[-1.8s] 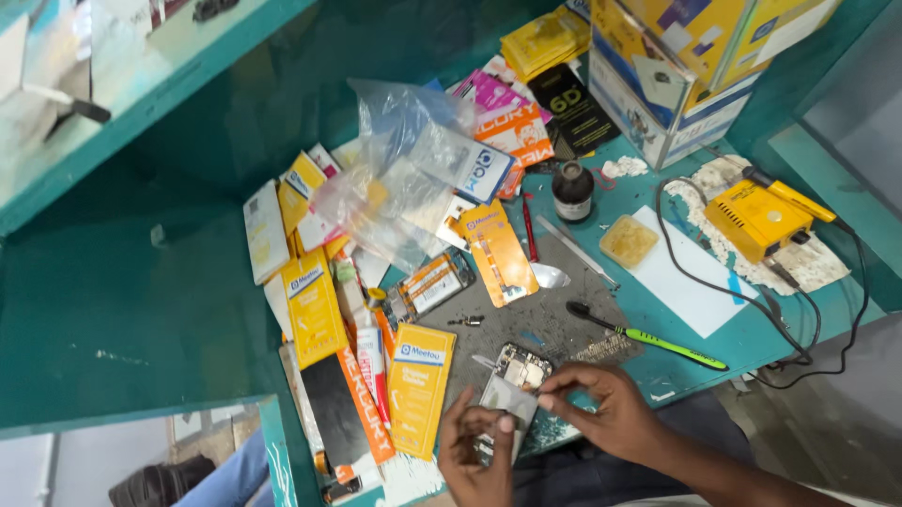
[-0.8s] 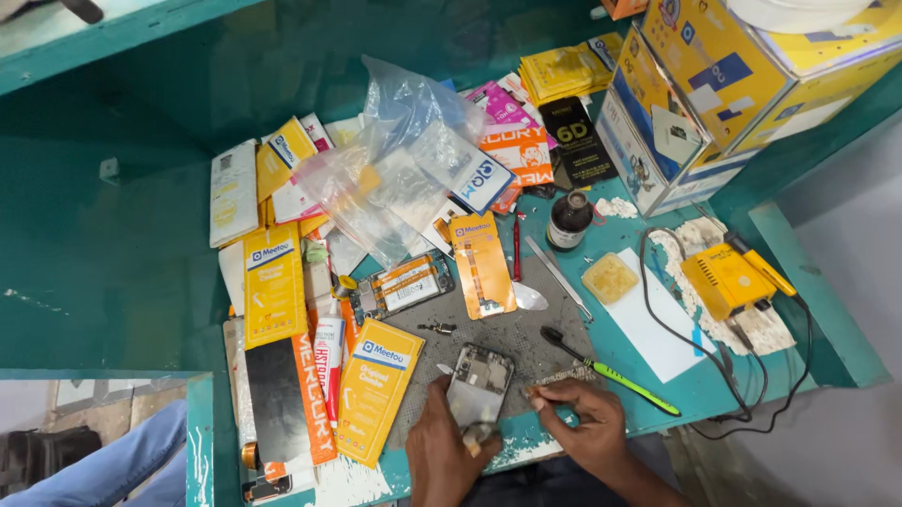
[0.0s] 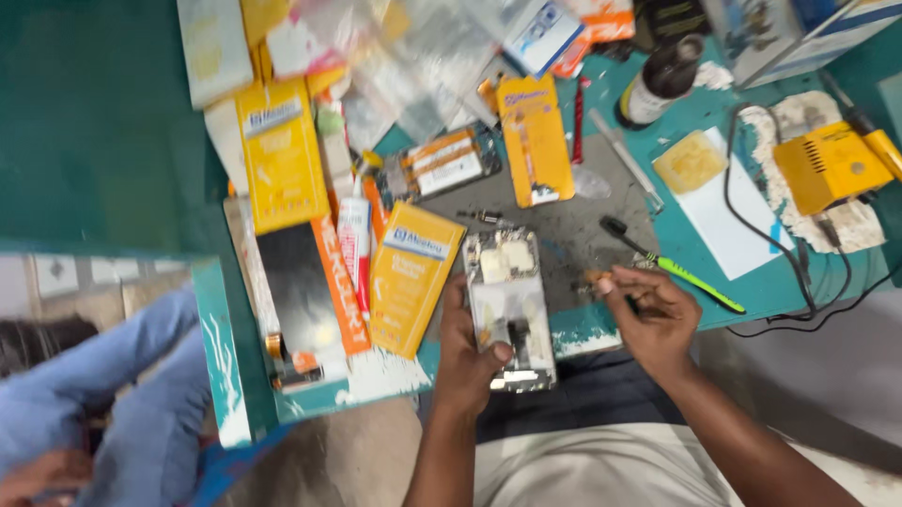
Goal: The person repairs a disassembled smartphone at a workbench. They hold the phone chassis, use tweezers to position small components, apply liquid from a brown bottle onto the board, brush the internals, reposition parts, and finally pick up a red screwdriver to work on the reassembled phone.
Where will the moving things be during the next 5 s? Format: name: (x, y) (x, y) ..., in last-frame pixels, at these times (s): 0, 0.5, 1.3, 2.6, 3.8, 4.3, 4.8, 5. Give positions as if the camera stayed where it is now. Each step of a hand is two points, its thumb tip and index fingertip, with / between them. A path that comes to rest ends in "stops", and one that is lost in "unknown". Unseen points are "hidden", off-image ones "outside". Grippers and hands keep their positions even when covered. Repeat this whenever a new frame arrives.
open smartphone chassis: (509, 310) (589, 358) (663, 390) (640, 429) (621, 415) (621, 417) (608, 400) (566, 349)
small copper-foil camera module: (593, 277) (644, 281) (643, 341) (611, 379) (593, 358) (594, 357) (582, 339) (511, 307)
left hand: (507, 349)/(483, 275) (577, 336)/(569, 321) (648, 369)/(630, 351) (616, 414)/(599, 397) (590, 377)/(575, 379) (601, 377)/(583, 372) (580, 356)/(574, 350) (512, 315)/(517, 308)
right hand: (607, 288)/(616, 272) (658, 286)/(667, 262) (662, 340)/(649, 319) (629, 386)/(623, 363) (609, 377)/(605, 332) (613, 356)/(609, 322) (593, 327)/(580, 289) (832, 277)/(636, 228)

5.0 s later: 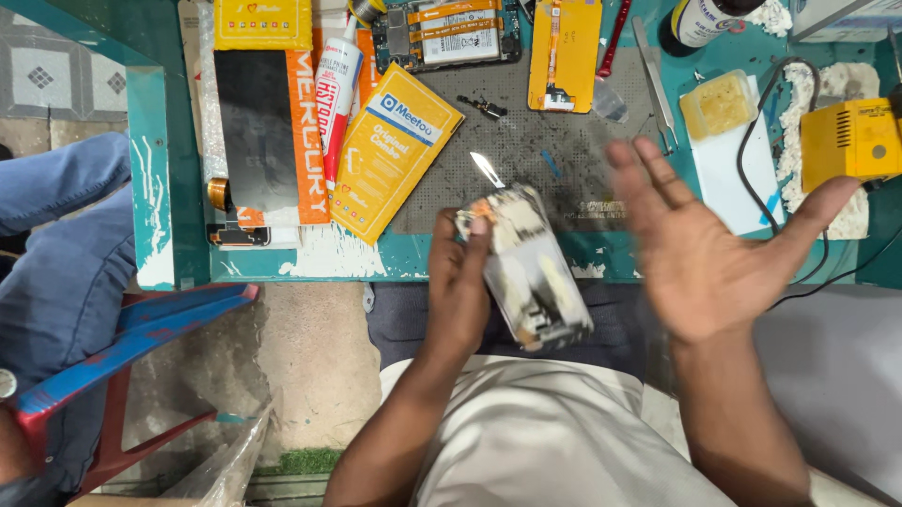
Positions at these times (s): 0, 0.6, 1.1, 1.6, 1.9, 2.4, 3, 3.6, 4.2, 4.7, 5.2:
open smartphone chassis: (526, 268) (521, 221) (533, 181) stops
small copper-foil camera module: (482, 211) (462, 204) (476, 185) stops
small black and silver bracket: (483, 106) (483, 106) (483, 106) (483, 106) (489, 113) (499, 126) (512, 144) (539, 160) (515, 173) (475, 186) (476, 183)
left hand: (481, 214)/(488, 213) (477, 230)/(464, 215) (457, 125)/(468, 106) (467, 110)/(483, 79) (471, 109)/(480, 99) (477, 96)/(476, 93) (505, 178)/(482, 127) (470, 215)/(446, 143) (474, 228)/(473, 189) (466, 225)/(460, 182) (467, 227)/(460, 178)
right hand: (831, 218)/(637, 149) (535, 275)/(569, 180) (557, 220)/(598, 169) (569, 212)/(600, 191) (572, 209)/(601, 190) (576, 207)/(598, 193) (548, 218)/(583, 165) (517, 211)/(577, 116) (504, 201)/(523, 156) (481, 233)/(484, 195) (481, 223)/(483, 161)

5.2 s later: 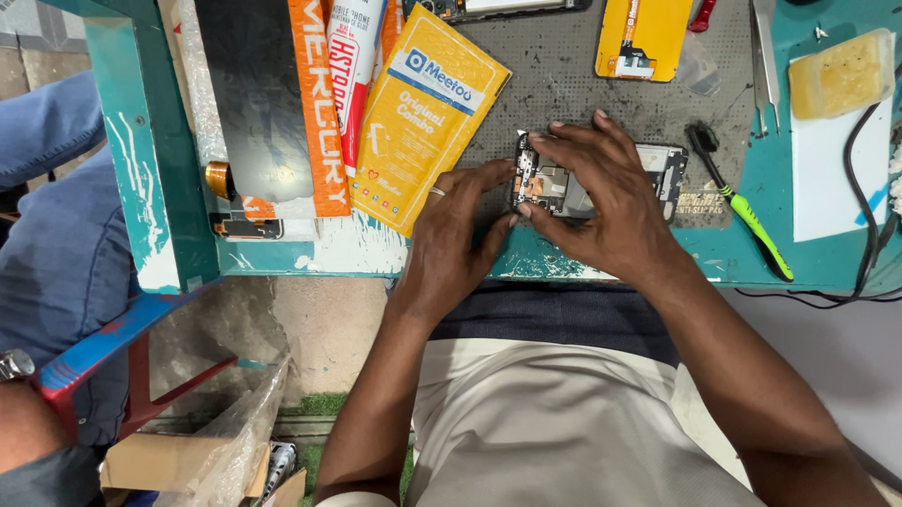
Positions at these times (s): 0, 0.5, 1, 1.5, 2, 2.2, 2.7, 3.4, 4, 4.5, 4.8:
small black and silver bracket: (524, 169) (521, 168) (524, 204) (537, 221) (533, 250) (533, 256) (528, 253) (523, 165) stops
left hand: (510, 220)/(506, 165) (509, 219)/(506, 163) (512, 217)/(510, 176) (514, 241)/(517, 215) (543, 255)/(524, 210) (531, 265)/(514, 190) (524, 254)/(493, 168) (514, 194)/(507, 167) (515, 186)/(510, 171) (514, 182)/(506, 172) (512, 177)/(504, 167)
right hand: (525, 214)/(534, 142) (523, 209)/(531, 138) (539, 190)/(551, 172) (555, 237)/(562, 212) (548, 286)/(565, 227) (554, 304)/(543, 265) (541, 294)/(541, 254) (525, 210)/(539, 133) (554, 191)/(554, 152) (556, 193)/(549, 163) (557, 192)/(547, 164)

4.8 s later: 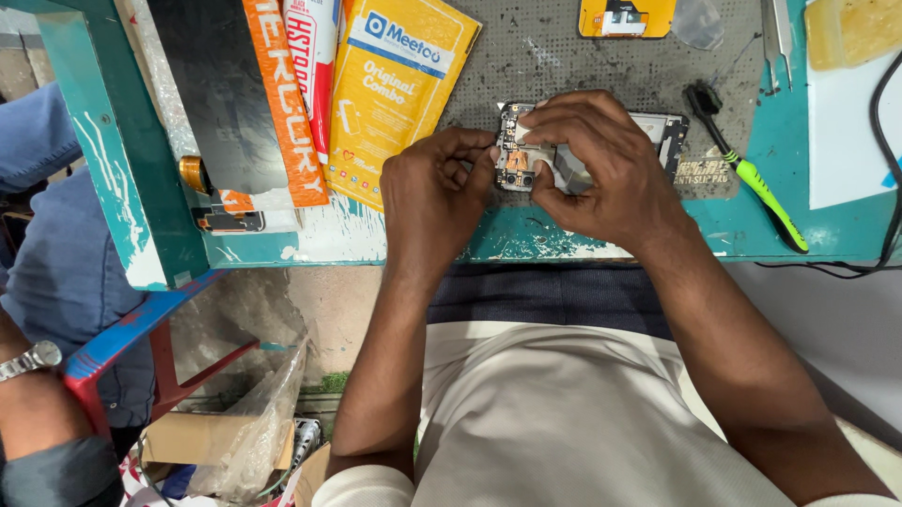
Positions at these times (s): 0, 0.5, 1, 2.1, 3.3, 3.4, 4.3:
left hand: (495, 152)/(487, 141) (495, 154)/(486, 143) (497, 154)/(492, 139) (503, 157)/(495, 146) (507, 168)/(493, 141) (505, 171)/(494, 143) (502, 196)/(493, 158)
right hand: (544, 165)/(530, 135) (540, 167)/(531, 135) (544, 167)/(531, 134) (525, 171)/(524, 117) (514, 154)/(514, 102) (514, 150)/(517, 104) (510, 149)/(525, 121)

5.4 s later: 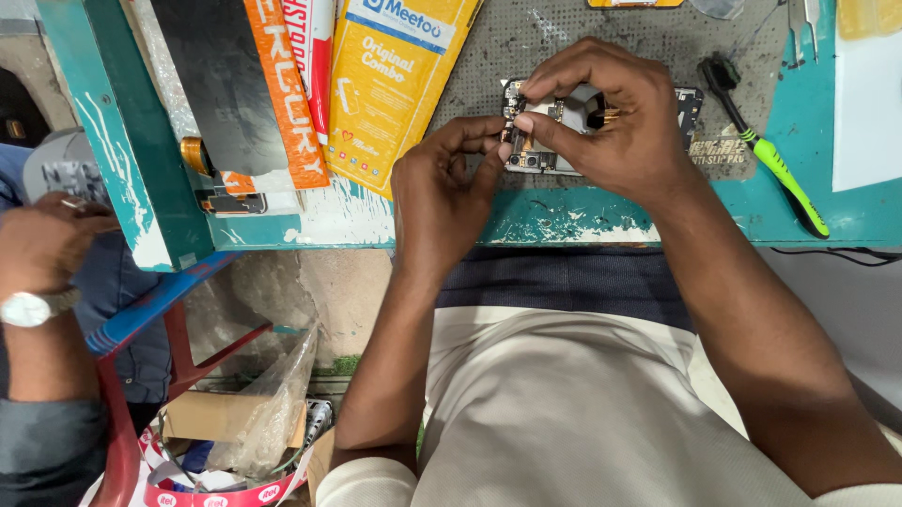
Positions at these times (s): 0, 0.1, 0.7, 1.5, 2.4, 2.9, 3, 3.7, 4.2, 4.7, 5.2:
small black and silver bracket: (510, 115) (510, 115) (508, 117) (508, 117) (510, 114) (525, 101) (521, 101) (512, 105) (508, 96) (507, 103) (509, 123)
left hand: (504, 149)/(499, 125) (503, 150)/(498, 128) (500, 154)/(493, 133) (504, 155)/(497, 131) (497, 175)/(495, 136) (500, 159)/(488, 115) (498, 157)/(486, 111) (511, 126)/(500, 108) (505, 127)/(495, 109) (500, 126)/(486, 104) (503, 149)/(491, 128)
right hand: (519, 121)/(539, 103) (517, 128)/(537, 105) (502, 140)/(520, 108) (509, 132)/(528, 112) (515, 123)/(529, 105) (555, 66)/(582, 40) (536, 64)/(554, 44) (533, 71)/(540, 49) (521, 75)/(522, 55) (514, 84)/(525, 64) (507, 97)/(517, 85)

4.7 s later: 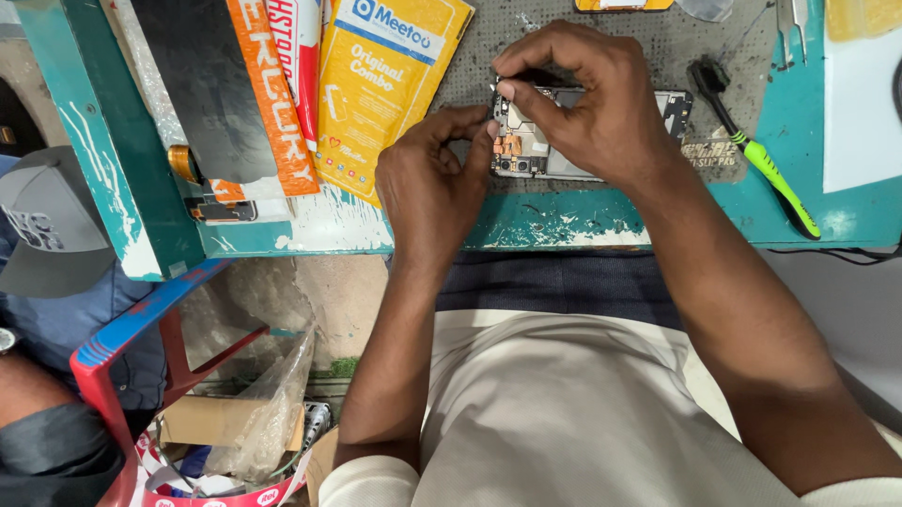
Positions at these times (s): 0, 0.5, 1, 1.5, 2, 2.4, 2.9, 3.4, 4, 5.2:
open smartphone chassis: (589, 135) (589, 135) (585, 134) (580, 123) (570, 112) stops
small copper-foil camera module: (509, 145) (509, 145) (514, 145) (511, 160) (511, 175) stops
small black and silver bracket: (498, 107) (499, 127) (501, 135) (496, 155) (494, 174) (495, 174) (493, 171) (493, 173) (486, 164) (490, 164)
left hand: (491, 130)/(476, 108) (494, 153)/(482, 132) (504, 185)/(484, 101) (522, 190)/(485, 69) (510, 205)/(453, 123) (508, 203)/(444, 121) (506, 200)/(444, 118) (501, 200)/(448, 117) (504, 202)/(501, 174) (519, 210)/(506, 177)
right hand: (503, 88)/(514, 68) (497, 101)/(506, 89) (592, 129)/(616, 92) (612, 194)/(610, 182) (603, 176)/(602, 157) (602, 179)/(605, 157) stops

